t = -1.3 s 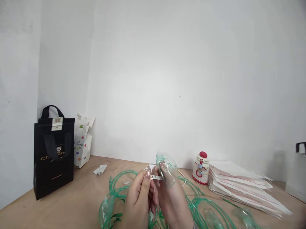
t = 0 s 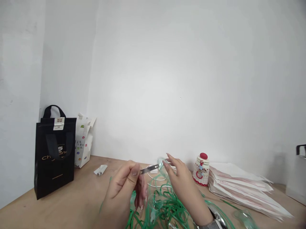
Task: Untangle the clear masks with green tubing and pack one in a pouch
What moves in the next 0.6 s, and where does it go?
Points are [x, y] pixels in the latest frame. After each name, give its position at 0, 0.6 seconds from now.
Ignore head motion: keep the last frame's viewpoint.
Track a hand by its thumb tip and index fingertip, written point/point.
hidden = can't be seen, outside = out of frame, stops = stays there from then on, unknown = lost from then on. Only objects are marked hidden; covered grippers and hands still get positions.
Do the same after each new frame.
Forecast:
silver metal nose strip: [150, 169] [156, 183]
left hand: [140, 164]/[143, 186] [155, 176]/[154, 197]
right hand: [165, 159]/[165, 153] [160, 173]/[159, 196]

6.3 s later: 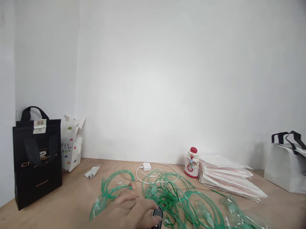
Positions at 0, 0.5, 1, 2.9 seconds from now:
clear oxygen mask with green tubing: [152, 191] [152, 191] [152, 191] [145, 170]
silver metal nose strip: hidden hidden [143, 184] [118, 180]

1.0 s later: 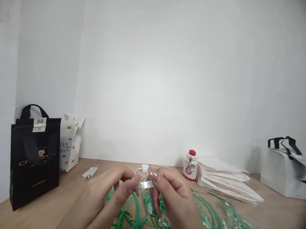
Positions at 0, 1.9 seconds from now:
clear oxygen mask with green tubing: [149, 201] [144, 172]
silver metal nose strip: [146, 185] [118, 181]
left hand: [137, 177]/[140, 191] [123, 175]/[114, 188]
right hand: [153, 169]/[156, 199] [145, 170]/[143, 171]

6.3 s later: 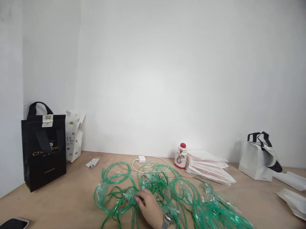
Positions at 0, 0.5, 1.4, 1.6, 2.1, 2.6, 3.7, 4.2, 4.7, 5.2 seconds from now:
clear oxygen mask with green tubing: [131, 195] [131, 196] [131, 196] [131, 196] [131, 196] [124, 188] [127, 199] stops
clear oxygen mask with green tubing: [146, 183] [150, 185] [144, 190] [149, 177] [145, 180] [147, 179] [148, 178] [147, 178] [146, 178] [144, 179]
clear oxygen mask with coiled green tubing: [100, 193] [100, 193] [100, 193] [100, 193] [100, 193] [97, 194] [101, 186] [101, 192] [103, 191] [106, 189]
green elastic strap: hidden hidden hidden hidden hidden hidden hidden [147, 185] [147, 165] [140, 158]
right hand: [137, 197]/[135, 198] [159, 197]/[155, 184] [144, 184]/[146, 183] [154, 172]/[154, 172] [142, 179]/[142, 177] [118, 208]/[113, 195] [150, 183]/[147, 174] [144, 183]/[144, 182] [148, 153]/[146, 152] [143, 151]/[140, 147]

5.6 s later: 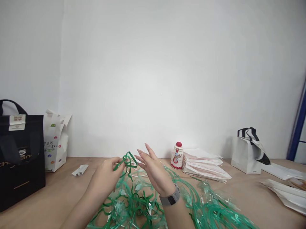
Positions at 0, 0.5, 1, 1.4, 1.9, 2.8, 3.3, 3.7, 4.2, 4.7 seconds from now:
green elastic strap: [128, 160] [129, 167] [134, 156] [143, 153] [148, 166] [136, 170] [149, 176] [142, 163] [112, 152] [123, 176]
left hand: [126, 160]/[126, 168] [130, 157]/[127, 168] [118, 152]/[114, 167] [115, 156]/[112, 167] [122, 169]/[110, 187] unknown
right hand: [141, 152]/[144, 144] [131, 169]/[133, 148] [151, 153]/[147, 150] [173, 145]/[170, 141] [171, 144]/[170, 140] [145, 160]/[141, 156] [143, 158]/[140, 155] [155, 150]/[147, 144] [137, 166]/[134, 167] [111, 194]/[117, 198]

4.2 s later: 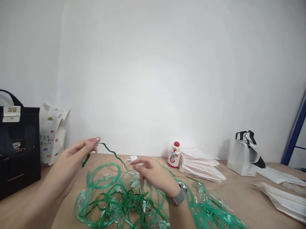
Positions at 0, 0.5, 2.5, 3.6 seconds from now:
green elastic strap: [108, 149] [119, 174] [122, 177] [121, 157]
left hand: [98, 141]/[99, 148] [123, 153]/[122, 163] [113, 163]/[112, 167] [116, 165]/[114, 169]
right hand: [134, 165]/[130, 165] [106, 191]/[112, 195] [134, 185]/[141, 196] [123, 161]/[118, 156]

